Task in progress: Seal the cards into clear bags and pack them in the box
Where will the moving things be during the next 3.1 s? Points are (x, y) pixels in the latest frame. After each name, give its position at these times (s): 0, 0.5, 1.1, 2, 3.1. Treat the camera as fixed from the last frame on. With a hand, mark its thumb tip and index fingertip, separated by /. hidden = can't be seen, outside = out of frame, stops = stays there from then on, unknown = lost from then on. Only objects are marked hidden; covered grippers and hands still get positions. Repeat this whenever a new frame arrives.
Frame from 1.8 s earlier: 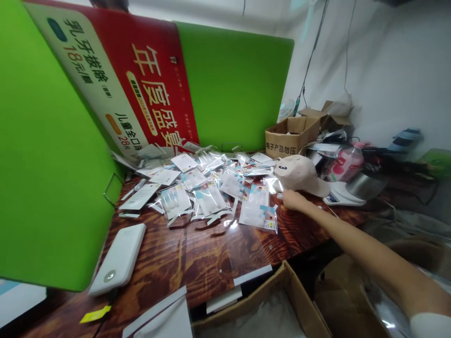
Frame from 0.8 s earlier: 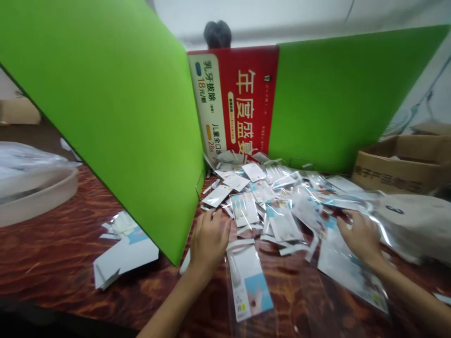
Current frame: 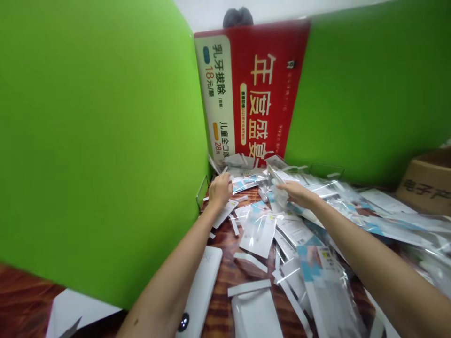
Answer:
bunch of small translucent plastic cases: hidden hidden (243, 188) outside outside
bunch of cards in clear bags: (282, 186) (292, 178) (305, 183) hidden hidden
left hand: (234, 182)/(231, 177) (244, 190)/(241, 186) (246, 186)/(245, 179) outside outside
right hand: (273, 186)/(274, 188) (294, 175)/(296, 176) (251, 188)/(253, 187) (304, 274)/(292, 254) (301, 303)/(287, 292)

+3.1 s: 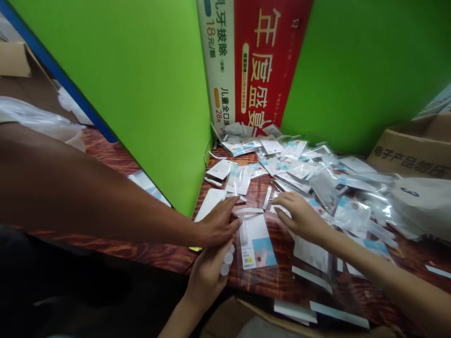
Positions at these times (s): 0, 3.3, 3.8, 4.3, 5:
blue and white card in clear bag: (255, 241) hidden hidden hidden (297, 283)
bunch of small translucent plastic cases: (227, 260) (142, 328) hidden hidden hidden
left hand: (226, 255)/(236, 235) (130, 292)/(133, 315) unknown

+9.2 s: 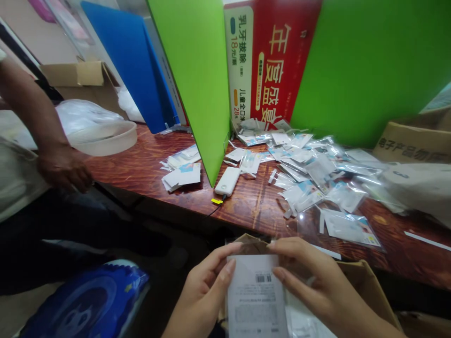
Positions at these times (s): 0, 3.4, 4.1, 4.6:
blue and white card in clear bag: (255, 296) outside hidden hidden
left hand: (236, 260)/(242, 248) (287, 216)/(281, 218) (285, 206)/(284, 209) (281, 207)/(281, 208)
right hand: (278, 270)/(268, 256) outside (295, 210)/(297, 192) (295, 210)/(293, 195)

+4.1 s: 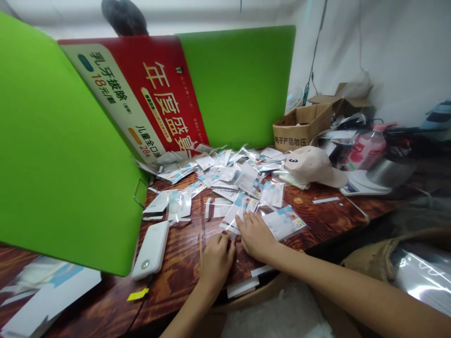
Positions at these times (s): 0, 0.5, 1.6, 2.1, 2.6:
blue and white card in clear bag: (238, 212) (237, 218) (219, 324) (225, 306) (230, 290)
white adhesive backing strip: hidden hidden (251, 297) (275, 305) (298, 314)
left hand: (230, 240)/(231, 242) (226, 244)/(227, 245) outside/(208, 295) unknown
right hand: (241, 237)/(236, 215) (240, 239)/(233, 223) outside unknown

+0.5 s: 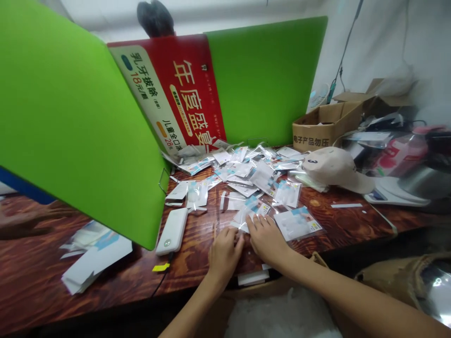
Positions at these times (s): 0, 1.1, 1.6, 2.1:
blue and white card in clear bag: (250, 213) (232, 303) (238, 289) (244, 275)
white adhesive backing strip: hidden (267, 283) (289, 294) (312, 307)
left hand: (239, 236)/(239, 236) (221, 316)/(225, 275) unknown
right hand: (253, 233)/(246, 216) (266, 330)/outside unknown

